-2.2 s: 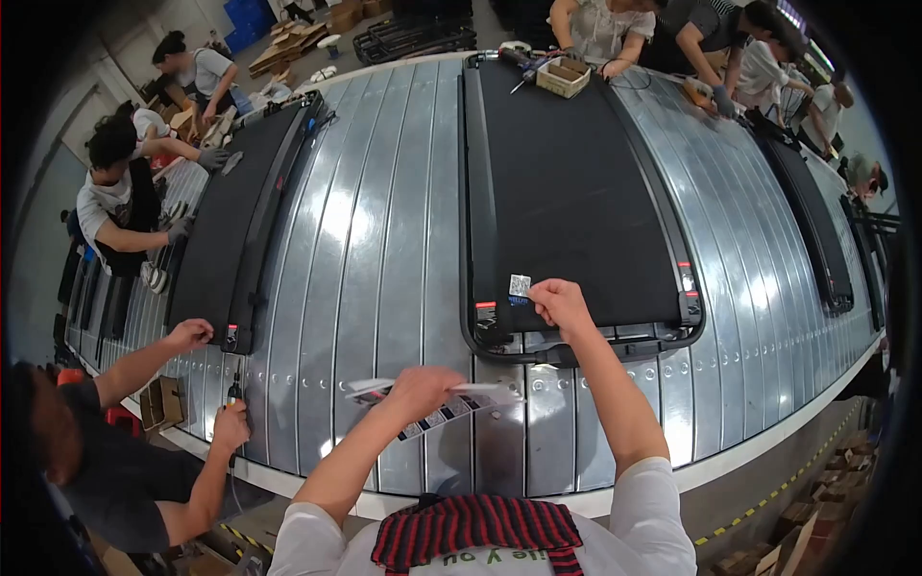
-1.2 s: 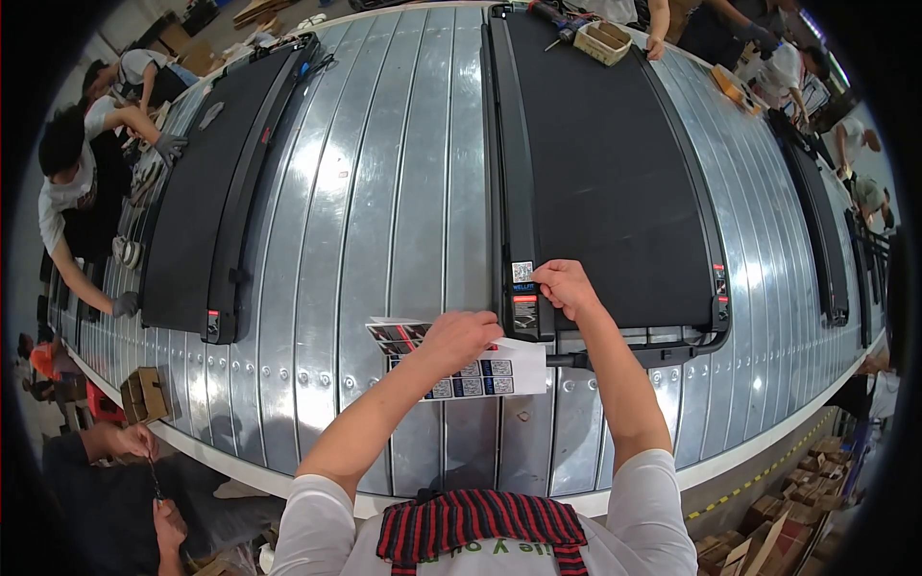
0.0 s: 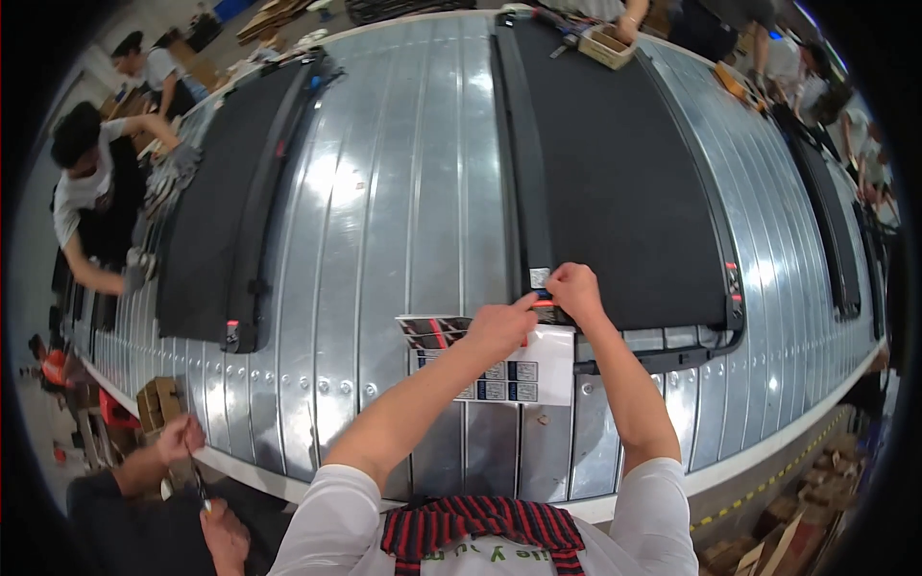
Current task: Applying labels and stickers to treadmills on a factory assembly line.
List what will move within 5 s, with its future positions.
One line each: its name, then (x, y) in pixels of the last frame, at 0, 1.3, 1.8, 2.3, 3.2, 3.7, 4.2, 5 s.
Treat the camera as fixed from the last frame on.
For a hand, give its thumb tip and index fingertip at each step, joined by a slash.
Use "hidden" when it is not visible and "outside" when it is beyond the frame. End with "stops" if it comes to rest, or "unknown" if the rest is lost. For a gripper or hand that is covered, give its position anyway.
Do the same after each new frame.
QR code sticker: (540, 282) (592, 404) stops
white sheet of stickers: (493, 363) hidden outside outside outside outside outside outside
left hand: (522, 332)/(519, 330) outside outside outside outside outside outside outside
right hand: (552, 283)/(553, 280) (557, 428)/(557, 418) (550, 543)/(542, 536) outside (595, 572)/(605, 561) outside outside outside

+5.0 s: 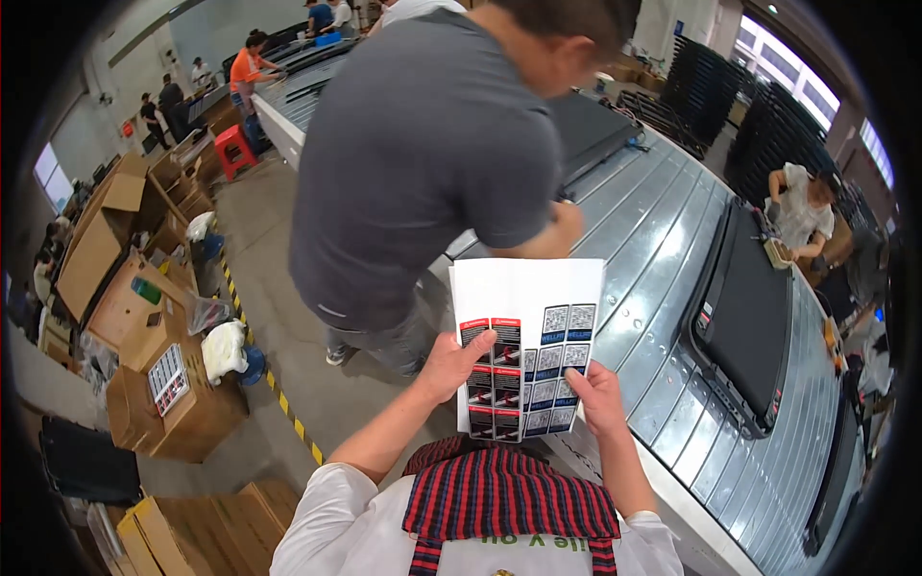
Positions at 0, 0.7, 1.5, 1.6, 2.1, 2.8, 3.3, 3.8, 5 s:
white sheet of stickers: (524, 348) (515, 337) (494, 319) (495, 310) (488, 317) (503, 304) (494, 313) (457, 303) (493, 237)
red and black warning sticker: (475, 340) (487, 335) (502, 328) (501, 328) (498, 326) (494, 324) (460, 319) hidden (521, 222)
left hand: (491, 332)/(499, 331) (503, 319)/(506, 320) (485, 303)/(487, 300) (494, 310)/(495, 307) (507, 324)/(506, 322) (475, 304)/(482, 309) (468, 312)/(470, 304) (445, 323)/(445, 320) (476, 225)/(480, 225)
right hand: (568, 373)/(563, 363) (566, 336)/(578, 317) (527, 316)/(531, 304) (505, 330)/(509, 323) (512, 336)/(513, 330) (509, 324)/(507, 326) (470, 342)/(468, 327) (442, 333)/(433, 322) (517, 234)/(521, 226)

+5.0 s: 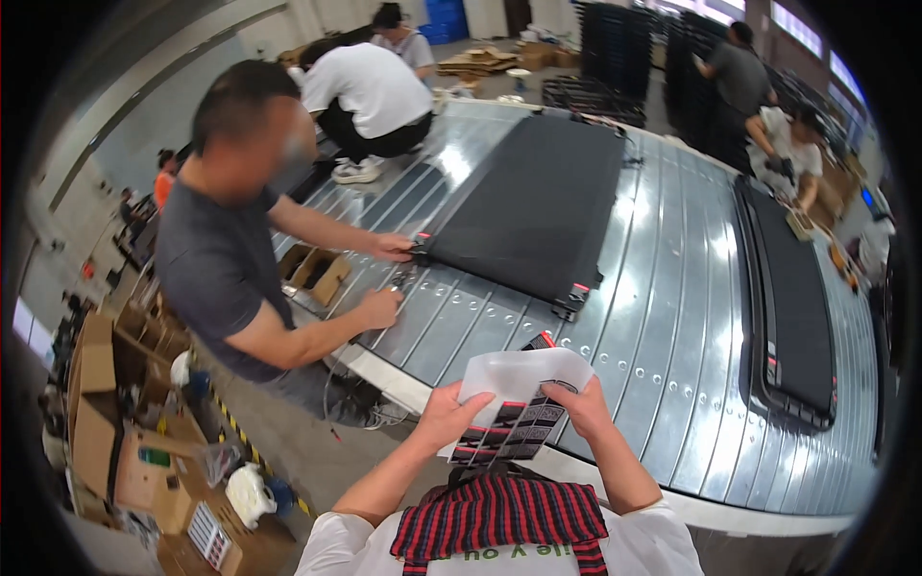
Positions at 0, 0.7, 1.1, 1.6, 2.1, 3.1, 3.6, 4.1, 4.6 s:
white sheet of stickers: (516, 403) (522, 336) (537, 321) (537, 322) (536, 323) (533, 324) (527, 329) (525, 342) (476, 354)
red and black warning sticker: (539, 343) (598, 272) (588, 265) (586, 265) (586, 264) (587, 265) (583, 274) stops
left hand: (488, 398)/(492, 387) (542, 328)/(547, 325) (552, 308)/(556, 306) (553, 309)/(555, 307) (552, 309)/(554, 308) (560, 312)/(564, 311) (556, 329)/(559, 325) (502, 302)/(507, 296) (451, 317)/(455, 318)
right hand: (548, 387)/(547, 367) (605, 288)/(604, 292) (591, 285)/(593, 288) (592, 286)/(593, 289) (593, 286)/(594, 288) (592, 293)/(606, 292) (616, 296)/(622, 303) (566, 355)/(557, 345) (486, 376)/(491, 364)

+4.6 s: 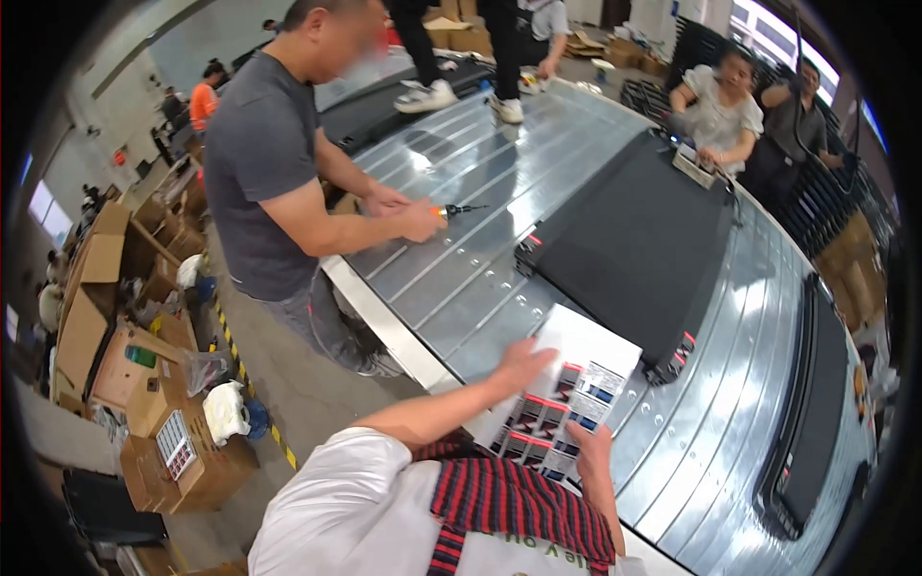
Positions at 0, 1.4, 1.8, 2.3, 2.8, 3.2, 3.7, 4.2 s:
black plastic end cap: hidden hidden hidden (101, 311) (80, 295) (76, 265) (127, 256) (231, 202)
left hand: (551, 353)/(550, 350) (157, 300)/(157, 298) (75, 293)/(72, 295) (102, 312)/(98, 316) (84, 289)/(76, 301) (74, 257)/(65, 276) (124, 249)/(127, 256) (233, 193)/(238, 195)
right hand: (570, 426)/(575, 411) (216, 311)/(220, 309) (154, 234)/(154, 232) (111, 207)/(111, 206) (104, 247)/(102, 249) (121, 254)/(121, 254) (95, 295)/(94, 296) (99, 246)/(97, 250)

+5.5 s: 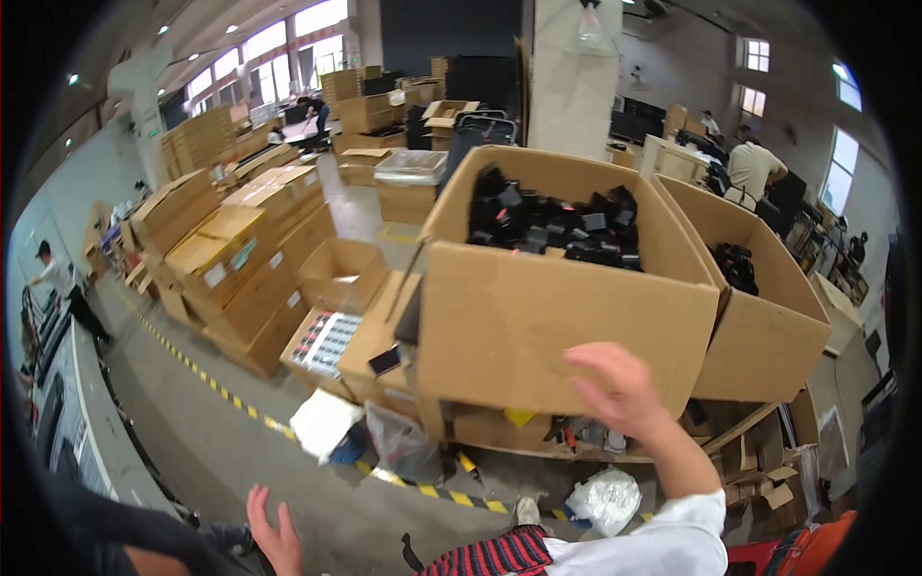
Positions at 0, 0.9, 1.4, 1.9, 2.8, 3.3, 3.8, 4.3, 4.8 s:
black plastic end cap: hidden (564, 257) (586, 303) (600, 266) (586, 247) (585, 233) (764, 342) (700, 569) hidden
black plastic end cap: hidden hidden (724, 321) (724, 321) (719, 338) (721, 309) (775, 298) outside hidden
left hand: (280, 512)/(264, 493) (558, 269)/(549, 253) (583, 313)/(581, 299) (594, 270)/(591, 252) (587, 249)/(589, 238) (595, 228)/(588, 222) (786, 342)/(762, 310) outside unknown
right hand: (579, 382)/(575, 360) (696, 326)/(711, 304) (760, 268)/(763, 255) (701, 333)/(703, 323) (722, 348)/(724, 339) (720, 307)/(718, 299) (758, 263)/(753, 249) (730, 569)/outside outside

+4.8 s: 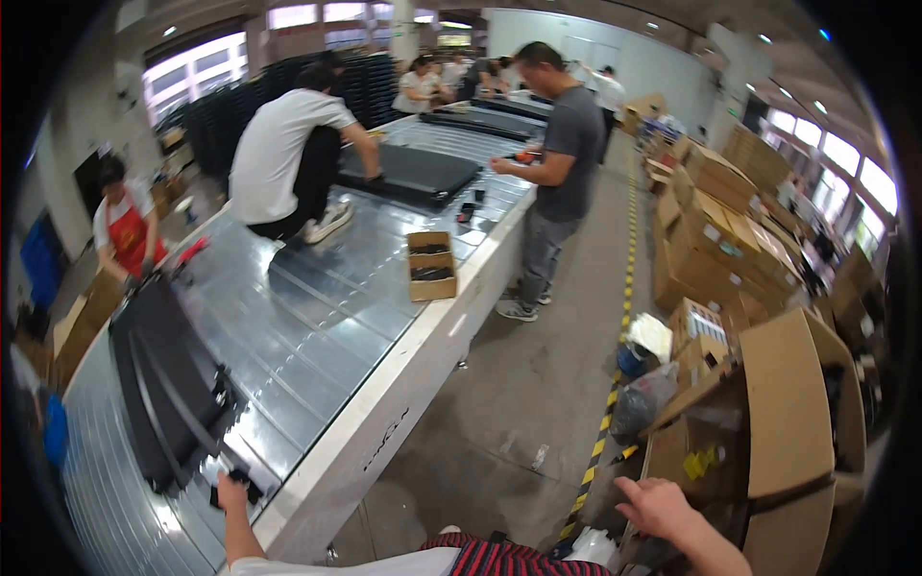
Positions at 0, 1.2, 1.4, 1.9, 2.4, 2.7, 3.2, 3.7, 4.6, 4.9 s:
black plastic end cap: (242, 487) hidden hidden hidden hidden hidden hidden hidden (258, 465) (258, 465)
black plastic end cap: (223, 497) hidden hidden hidden hidden hidden hidden hidden (291, 444) (291, 444)
black plastic end cap: hidden hidden hidden (779, 444) (813, 448) (858, 419) (826, 479) (665, 521) (296, 531) (239, 552)
black plastic end cap: hidden hidden outside outside outside hidden hidden (690, 521) (282, 514) (214, 543)
left hand: (238, 484)/(221, 470) (805, 464)/(804, 462) (767, 455)/(766, 459) (774, 453)/(778, 451) (804, 452)/(814, 442) (854, 434)/(857, 415) (825, 482)/(833, 462) (644, 565)/(665, 523) (293, 531)/(293, 532) (222, 552)/(229, 552)
right hand: (621, 510)/(624, 486) outside outside outside outside unknown

